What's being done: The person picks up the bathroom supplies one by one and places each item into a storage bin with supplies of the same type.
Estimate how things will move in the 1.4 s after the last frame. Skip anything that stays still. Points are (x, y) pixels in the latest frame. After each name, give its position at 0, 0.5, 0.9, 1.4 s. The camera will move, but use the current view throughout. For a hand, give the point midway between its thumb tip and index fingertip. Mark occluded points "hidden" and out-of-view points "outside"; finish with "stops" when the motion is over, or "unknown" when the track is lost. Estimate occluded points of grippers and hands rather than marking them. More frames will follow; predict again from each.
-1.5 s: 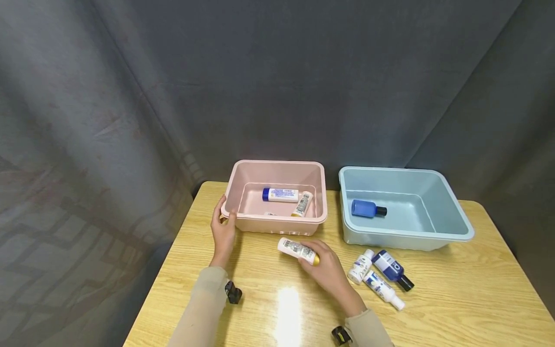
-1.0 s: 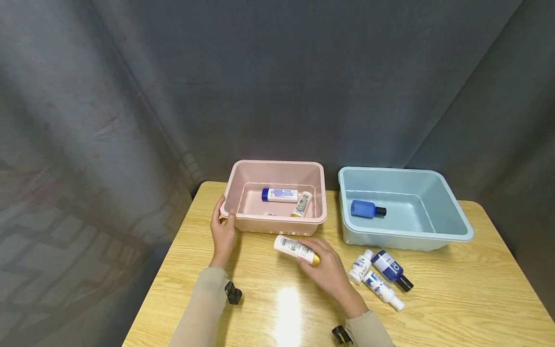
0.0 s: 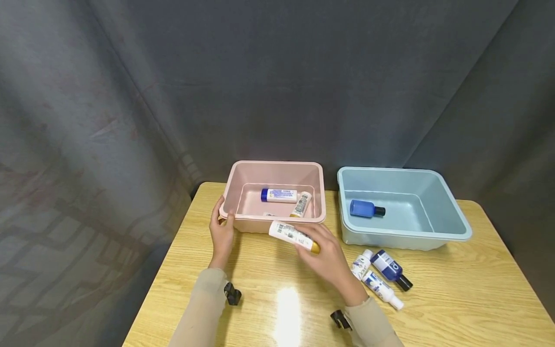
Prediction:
white lotion tube with gold cap: (293, 236) (288, 230) (289, 222) (287, 216)
right hand: (298, 238) (292, 231) (293, 223) (291, 217)

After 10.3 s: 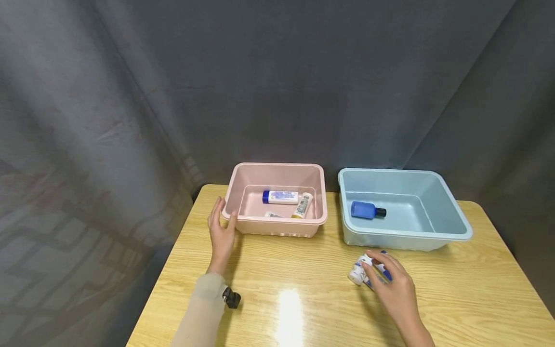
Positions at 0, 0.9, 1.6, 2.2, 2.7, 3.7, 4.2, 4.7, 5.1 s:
left hand: (230, 206) (242, 207) (264, 207) (297, 205) (317, 205) (347, 211) (359, 214) (362, 215) (363, 217)
right hand: (371, 262) (383, 268) (384, 269) (386, 270) (389, 270) (390, 273) stops

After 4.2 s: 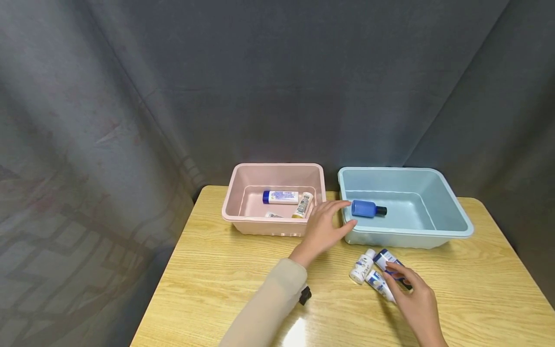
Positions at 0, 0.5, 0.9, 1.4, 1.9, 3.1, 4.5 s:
right hand: (391, 273) (393, 274) (393, 275) (396, 276) (396, 280) (388, 285) (387, 287)

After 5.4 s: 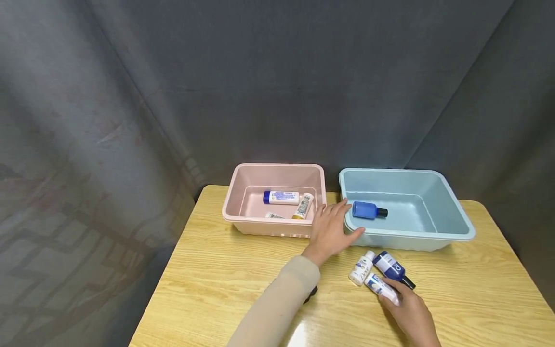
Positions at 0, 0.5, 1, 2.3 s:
white spray bottle with blue label: (384, 291) (392, 290) (405, 286) (419, 262)
right hand: (389, 292) (398, 291) (408, 286) (425, 264)

